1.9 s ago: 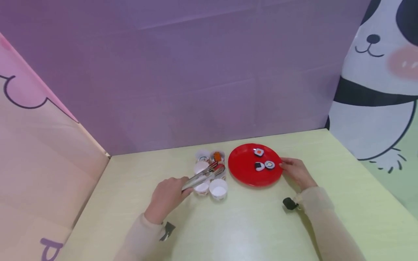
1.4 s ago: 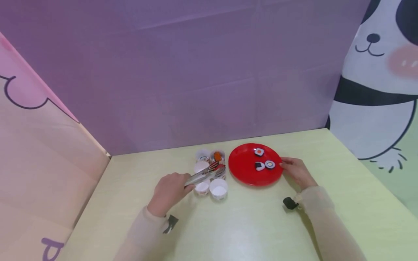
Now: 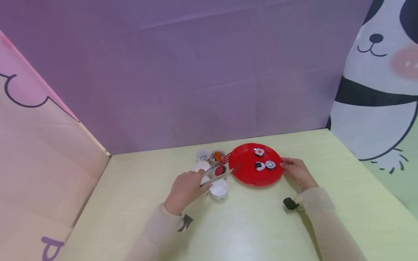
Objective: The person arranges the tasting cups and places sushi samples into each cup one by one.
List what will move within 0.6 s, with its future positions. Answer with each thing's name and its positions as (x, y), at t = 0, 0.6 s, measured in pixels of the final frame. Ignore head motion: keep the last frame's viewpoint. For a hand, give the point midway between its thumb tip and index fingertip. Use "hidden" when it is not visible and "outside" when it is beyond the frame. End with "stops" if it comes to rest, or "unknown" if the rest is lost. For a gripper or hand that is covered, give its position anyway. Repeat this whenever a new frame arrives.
metal tongs: (217, 170) (238, 173)
left hand: (208, 183) (229, 185)

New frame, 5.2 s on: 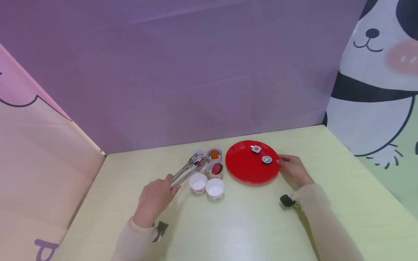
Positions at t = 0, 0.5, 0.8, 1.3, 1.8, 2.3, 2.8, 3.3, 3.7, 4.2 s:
metal tongs: (187, 172) (187, 172) (187, 172) (188, 170) (188, 170) (188, 170) (189, 168) (209, 169) (224, 165) (241, 162)
left hand: (177, 186) (177, 186) (178, 185) (178, 184) (178, 183) (178, 184) (179, 181) (199, 181) (215, 177) (229, 175)

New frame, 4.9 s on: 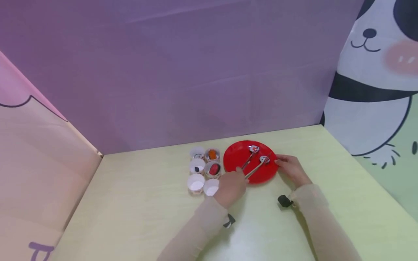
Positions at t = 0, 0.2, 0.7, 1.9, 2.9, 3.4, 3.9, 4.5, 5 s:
metal tongs: (252, 165) (252, 166) (255, 166) (249, 166) (228, 167) (218, 172) (202, 177) (193, 183) (188, 188)
round sushi roll with white patterned top: (265, 159) (265, 159) (264, 159) (260, 158) (241, 158) (235, 162) (222, 165) (215, 173) (213, 182)
left hand: (243, 177) (244, 178) (248, 178) (240, 177) (219, 178) (209, 180) (193, 183) (182, 188) (177, 191)

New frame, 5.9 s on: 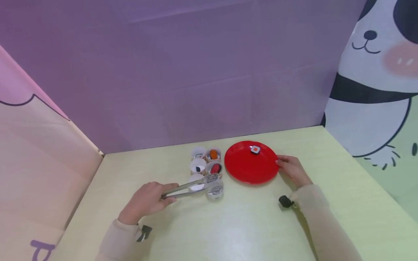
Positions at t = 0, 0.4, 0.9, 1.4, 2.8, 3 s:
metal tongs: (191, 188) (192, 188) (194, 186) (200, 179) (231, 162) (235, 159)
left hand: (178, 193) (179, 193) (182, 192) (187, 186) (222, 172) (226, 169)

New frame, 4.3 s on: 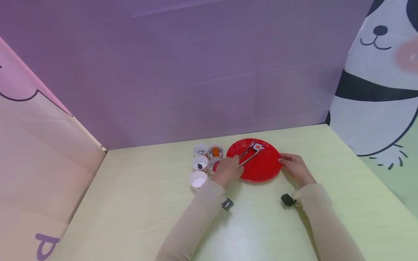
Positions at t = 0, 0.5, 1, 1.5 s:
metal tongs: (248, 154) (249, 154) (247, 155) (242, 160)

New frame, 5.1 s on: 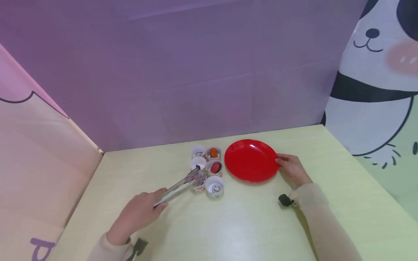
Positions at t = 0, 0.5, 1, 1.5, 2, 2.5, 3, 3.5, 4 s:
metal tongs: (179, 188) (179, 188) (176, 184) (174, 177) (172, 169) (172, 165) (175, 166) (177, 167) (178, 169)
left hand: (169, 198) (168, 197) (166, 193) (164, 187) (163, 182) (163, 178) (167, 178) (172, 179) (177, 189)

